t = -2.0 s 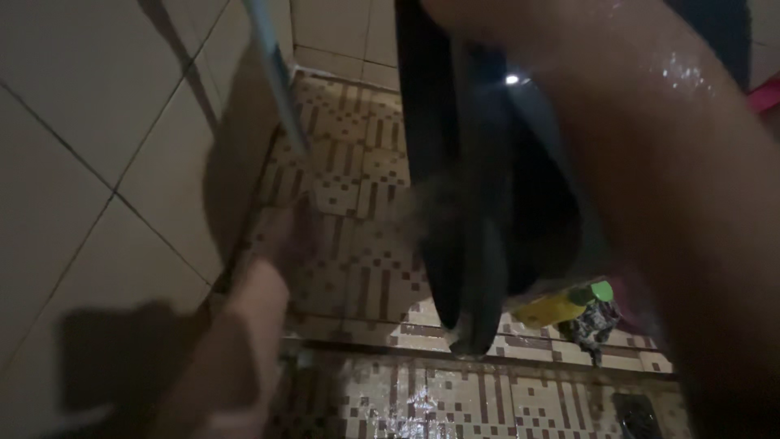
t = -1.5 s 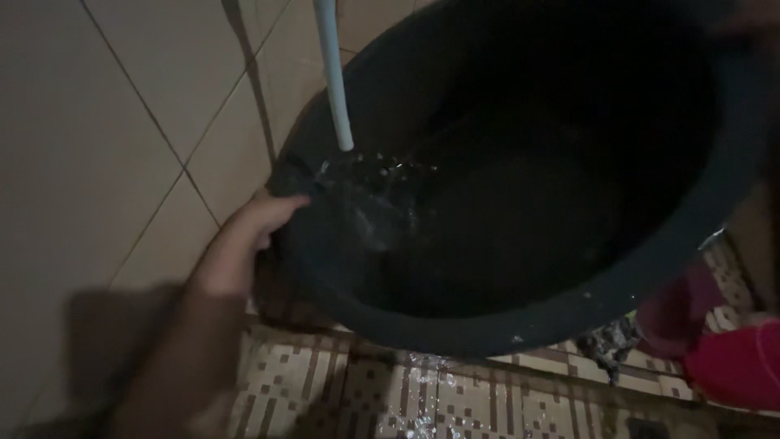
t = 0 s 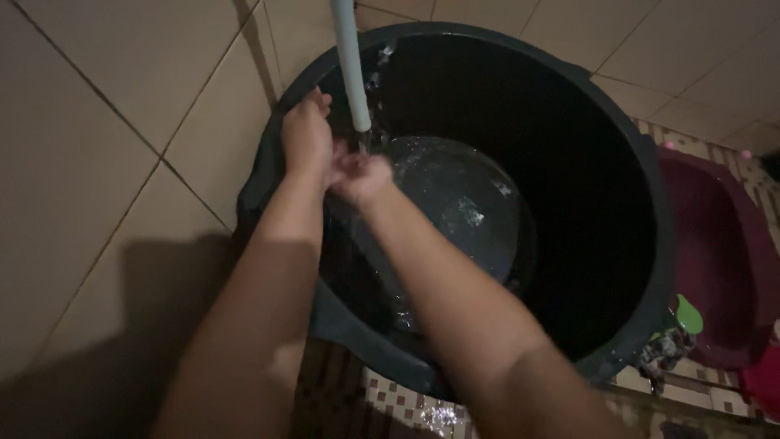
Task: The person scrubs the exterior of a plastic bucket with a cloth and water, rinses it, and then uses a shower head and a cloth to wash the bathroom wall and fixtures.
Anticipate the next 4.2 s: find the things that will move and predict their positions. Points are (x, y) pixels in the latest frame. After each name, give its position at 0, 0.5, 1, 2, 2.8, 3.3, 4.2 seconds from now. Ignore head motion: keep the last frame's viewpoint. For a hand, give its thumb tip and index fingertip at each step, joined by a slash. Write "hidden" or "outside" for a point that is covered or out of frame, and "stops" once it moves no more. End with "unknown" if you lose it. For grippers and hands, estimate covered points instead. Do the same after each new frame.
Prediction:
left hand: (315, 95)/(327, 98) (300, 93)/(325, 113) (320, 115)/(329, 118) (321, 155)/(322, 149) (359, 163)/(357, 155) (351, 188)/(344, 163) (344, 193)/(342, 158)
right hand: (367, 149)/(352, 138) (405, 135)/(380, 135) (375, 149)/(355, 142) (386, 193)/(405, 152) (393, 241)/(392, 218) (421, 247)/(441, 207) (405, 279)/(417, 270)

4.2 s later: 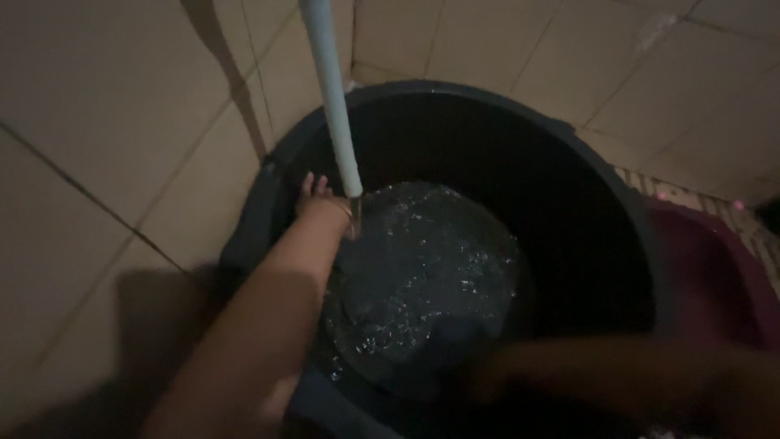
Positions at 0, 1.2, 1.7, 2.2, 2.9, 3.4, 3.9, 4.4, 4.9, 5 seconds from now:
large dark plastic bucket: (445, 262) (445, 262) (445, 262) (445, 262) (445, 262) (445, 262) (445, 262) (461, 270) (607, 185) (612, 181)
left hand: (349, 226)/(347, 189) (332, 153)/(349, 176) (343, 173)/(372, 177) (304, 182)/(327, 180) (303, 193)/(328, 193) (301, 193)/(325, 197) (290, 204)/(320, 214) (302, 195)/(326, 204) (347, 218)/(355, 216) (337, 247)/(352, 244)
right hand: (412, 319)/(424, 308) (377, 184)/(353, 176) (415, 169)/(396, 158) (408, 187)/(384, 175) (389, 209)/(372, 203) (402, 190)/(396, 187) outside/(409, 391) (639, 288)/(640, 286) outside (749, 88)/outside

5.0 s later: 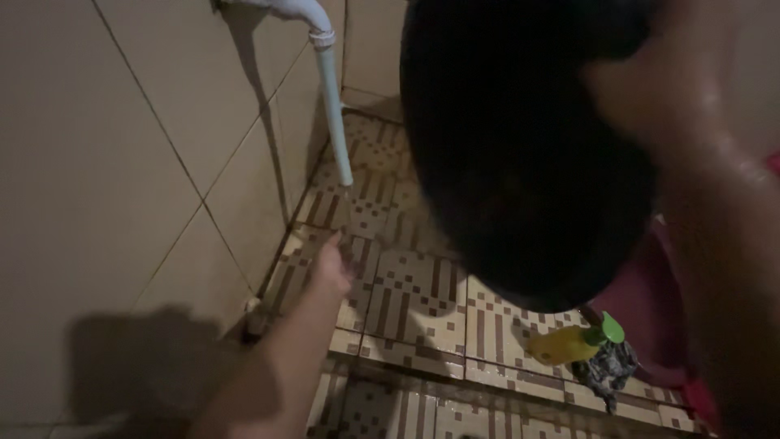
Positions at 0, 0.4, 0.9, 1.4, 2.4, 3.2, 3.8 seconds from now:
large dark plastic bucket: (530, 140) (556, 138) (532, 158) (490, 184) (444, 244) (454, 239) (454, 239)
left hand: (337, 234)/(349, 233) (334, 246)/(345, 241) (378, 188)/(355, 199) (352, 248)/(309, 208) (281, 274)/(265, 274) (322, 206)/(304, 164) (314, 192)/(310, 164)
right hand: (602, 70)/(640, 12) (492, 145)/(513, 84) (681, 84)/(735, 61) (642, 156)/(667, 139) (342, 191)/(329, 189) (378, 164)/(368, 148) (389, 330)/(381, 320)

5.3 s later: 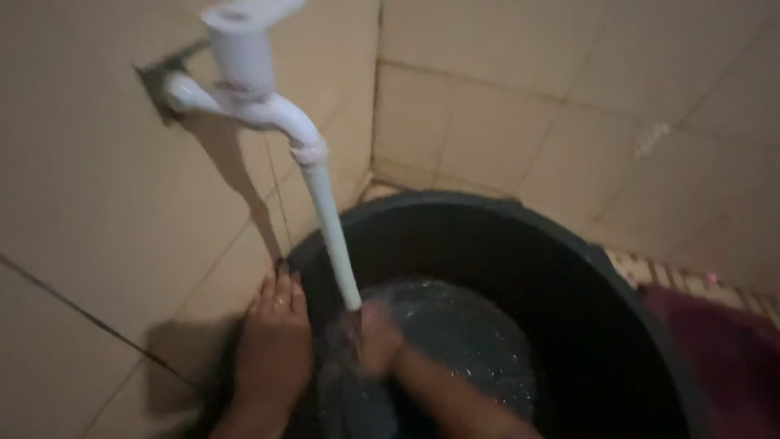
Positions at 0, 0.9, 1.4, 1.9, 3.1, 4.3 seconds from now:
large dark plastic bucket: (457, 341) (457, 341) (457, 341) (477, 368) (688, 375) (506, 373)
left hand: (293, 309)/(290, 273) (291, 298)/(286, 258) (329, 297)/(325, 260) (334, 335)/(320, 289) (351, 340)/(360, 336) (393, 308)/(379, 267)
right hand: (389, 315)/(397, 308) (434, 307)/(446, 288) outside (680, 423)/(680, 411) (549, 405)/(561, 336) (471, 339)/(457, 337)

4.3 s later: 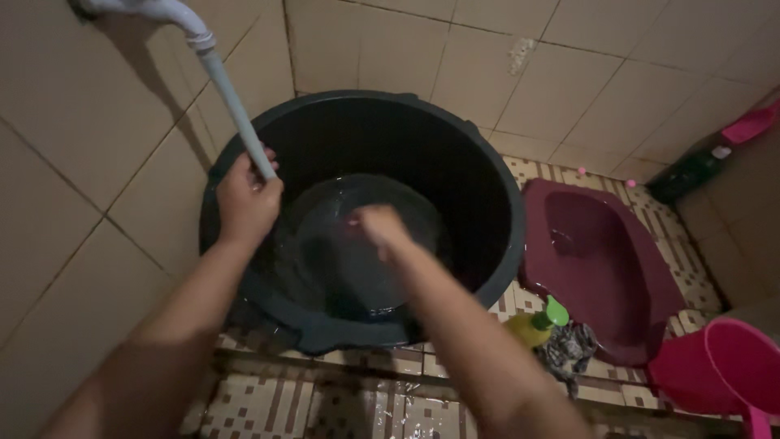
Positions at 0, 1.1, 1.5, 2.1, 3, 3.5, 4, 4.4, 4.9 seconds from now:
black and white checked cloth: (568, 351) (577, 345) (728, 159) hidden hidden hidden hidden hidden hidden
left hand: (277, 179)/(261, 148) (473, 151)/(469, 148) (738, 102)/(740, 140) unknown
right hand: (359, 209)/(349, 211) (572, 325)/(582, 322) outside/(759, 140) unknown

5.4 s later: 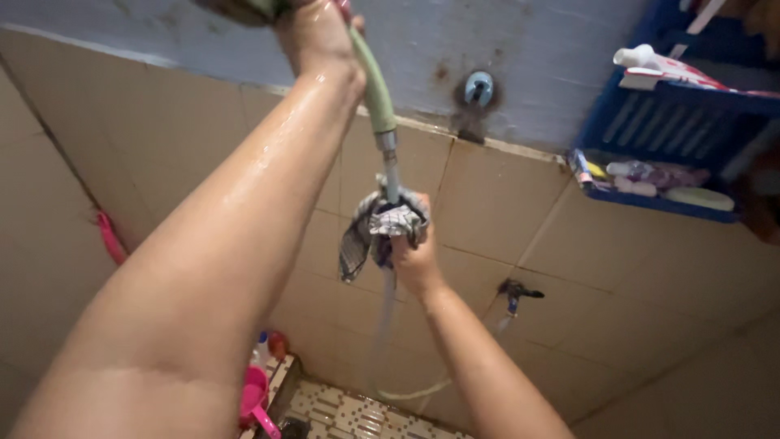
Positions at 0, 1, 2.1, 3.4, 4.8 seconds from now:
black and white checked cloth: (384, 226) (343, 201) (351, 258) (476, 353) (503, 300)
green shower head with hose: (375, 91) (206, 56) (110, 87) (328, 286) (352, 323)
left hand: outside (297, 81)/(303, 106) (309, 127)/(318, 160) (289, 201)/(292, 224) (334, 250)/(328, 263)
right hand: (388, 217)/(390, 192) (342, 216)/(358, 196) (353, 254)/(357, 242) (486, 342)/(492, 328) (503, 305)/(507, 301)

